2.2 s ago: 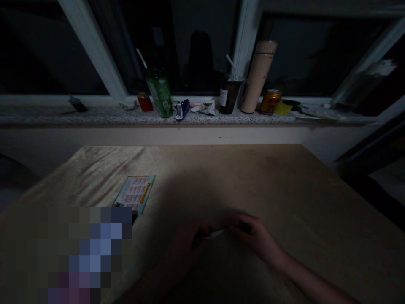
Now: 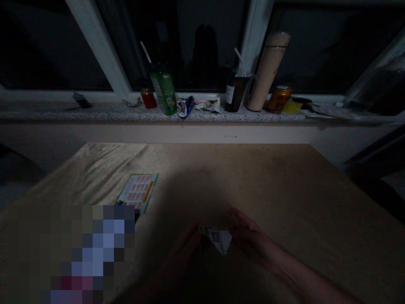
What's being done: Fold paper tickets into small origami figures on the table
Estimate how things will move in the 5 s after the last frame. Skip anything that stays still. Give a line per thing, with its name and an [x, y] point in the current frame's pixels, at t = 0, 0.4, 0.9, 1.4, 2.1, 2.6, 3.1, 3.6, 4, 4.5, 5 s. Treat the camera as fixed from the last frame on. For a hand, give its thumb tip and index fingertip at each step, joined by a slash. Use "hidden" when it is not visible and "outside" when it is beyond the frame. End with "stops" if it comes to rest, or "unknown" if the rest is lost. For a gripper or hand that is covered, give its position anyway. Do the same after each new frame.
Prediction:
folded paper ticket: [220, 239] [218, 241] [219, 243] [219, 234] [219, 236] [217, 236] [222, 243] [222, 240] [222, 238] [219, 227] [217, 222]
left hand: [200, 231]/[205, 228] [200, 231]/[205, 233] [199, 232]/[202, 229] [203, 228]/[207, 230] [206, 228]/[212, 233] [204, 228]/[211, 223] [210, 238]/[220, 230] [210, 237]/[220, 230] [208, 235]/[219, 231] [212, 232]/[220, 246] [209, 227]/[217, 236]
right hand: [231, 233]/[226, 216] [231, 235]/[226, 217] [232, 238]/[226, 219] [231, 224]/[225, 221] [229, 227]/[219, 218] [228, 228]/[217, 226] [229, 233]/[224, 229] [229, 231]/[222, 229] [230, 226]/[219, 230] [232, 219]/[226, 249] [224, 226]/[222, 241]

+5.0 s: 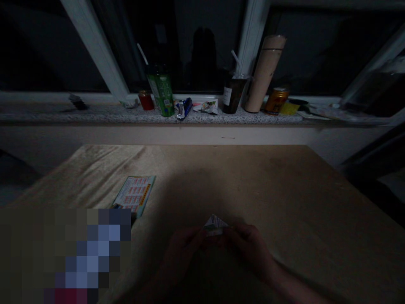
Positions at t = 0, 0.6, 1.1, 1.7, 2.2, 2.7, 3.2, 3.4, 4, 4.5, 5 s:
left hand: [207, 231]/[215, 239] [207, 229]/[214, 236] [213, 233]/[213, 233] [213, 234]/[214, 238] [209, 236]/[209, 228] [205, 226]/[213, 234] [196, 217]/[208, 243] [197, 220]/[212, 245] [199, 225]/[213, 242] [201, 235]/[205, 246] [206, 230]/[210, 251]
right hand: [223, 229]/[220, 244] [227, 225]/[227, 245] [223, 228]/[223, 248] [226, 228]/[224, 249] [222, 237]/[217, 250] [223, 236]/[229, 257] [226, 233]/[232, 253] [226, 236]/[230, 256] [226, 235]/[233, 255] stops

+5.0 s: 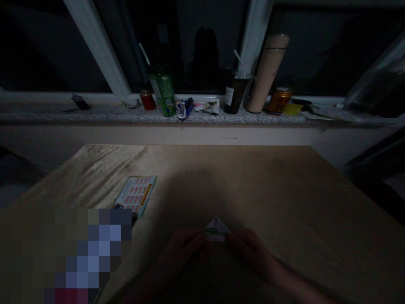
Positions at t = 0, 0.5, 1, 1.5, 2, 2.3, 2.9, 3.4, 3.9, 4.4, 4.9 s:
folded paper ticket: [216, 230] [216, 230] [215, 229] [216, 227] [217, 226] [218, 224] [219, 227] [225, 223] [220, 224] [213, 231] [212, 222]
left hand: [207, 232]/[211, 253] [207, 231]/[211, 252] [207, 230]/[211, 249] [209, 233]/[218, 242] [212, 233]/[219, 237] [208, 231]/[217, 237] [219, 244]/[213, 216] [231, 239]/[231, 223] [223, 238]/[227, 223] [207, 227]/[209, 227] [218, 233]/[219, 228]
right hand: [227, 235]/[235, 255] [226, 236]/[235, 255] [225, 239]/[236, 257] [229, 230]/[237, 249] [230, 227]/[232, 242] [230, 228]/[233, 240] [231, 226]/[231, 227] [228, 226]/[226, 211] [224, 231]/[218, 212] [223, 238]/[214, 224] [223, 241]/[213, 237]

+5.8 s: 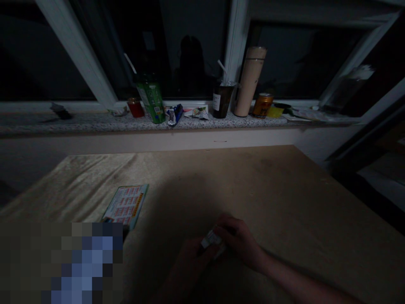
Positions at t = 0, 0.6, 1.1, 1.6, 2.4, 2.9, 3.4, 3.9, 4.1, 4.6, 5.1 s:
folded paper ticket: [213, 241] [212, 244] [216, 253] [220, 253] [219, 251] [215, 240] [212, 239] [214, 242] [214, 241] [215, 242] [212, 241]
left hand: [219, 243]/[221, 255] [224, 254]/[220, 264] [226, 256]/[227, 274] [214, 244]/[218, 258] [210, 239]/[212, 245] [211, 234]/[215, 243] [221, 249]/[219, 248] [216, 237]/[217, 254] [216, 237]/[216, 256] [211, 233]/[213, 247] [220, 246]/[219, 250]
right hand: [214, 228]/[216, 238] [215, 230]/[219, 245] [211, 238]/[219, 257] [215, 229]/[221, 247] [214, 229]/[220, 248] [213, 231]/[215, 250] stops

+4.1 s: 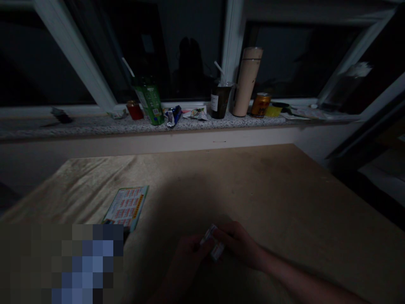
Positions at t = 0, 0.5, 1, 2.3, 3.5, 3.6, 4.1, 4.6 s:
left hand: [215, 237]/[216, 256] [211, 233]/[214, 248] [220, 246]/[219, 251] [196, 230]/[200, 232] [214, 243]/[209, 227] [213, 242]/[209, 226] [210, 237]/[211, 235] [214, 242]/[216, 239]
right hand: [214, 231]/[214, 251] [214, 231]/[214, 251] [214, 233]/[214, 250] [213, 252]/[207, 238] [217, 233]/[213, 242] [216, 233]/[213, 241] [213, 233]/[218, 233] [216, 229]/[220, 246]

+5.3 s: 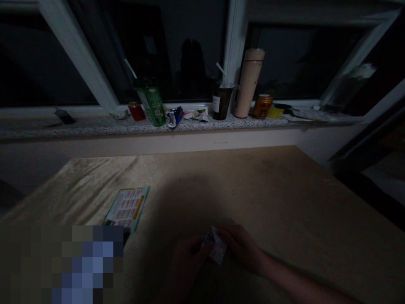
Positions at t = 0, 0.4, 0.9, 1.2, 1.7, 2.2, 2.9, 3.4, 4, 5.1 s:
folded paper ticket: [216, 246] [214, 247] [214, 254] [218, 248] [218, 253] [217, 256] [215, 248] [214, 242] [214, 246] [214, 235]
left hand: [212, 241]/[217, 244] [209, 238]/[211, 252] [208, 239]/[212, 248] [209, 239]/[213, 248] [205, 243]/[206, 241] [207, 244]/[209, 246] [207, 239]/[209, 247] [205, 235]/[206, 251] [207, 237]/[209, 246] [208, 231]/[212, 240]
right hand: [218, 230]/[221, 249] [214, 236]/[218, 252] [214, 252]/[216, 263] [216, 245]/[214, 256] [217, 249]/[216, 260] [215, 255]/[214, 264] [216, 245]/[213, 259] [217, 233]/[218, 252] [214, 243]/[214, 259] [218, 235]/[222, 243]

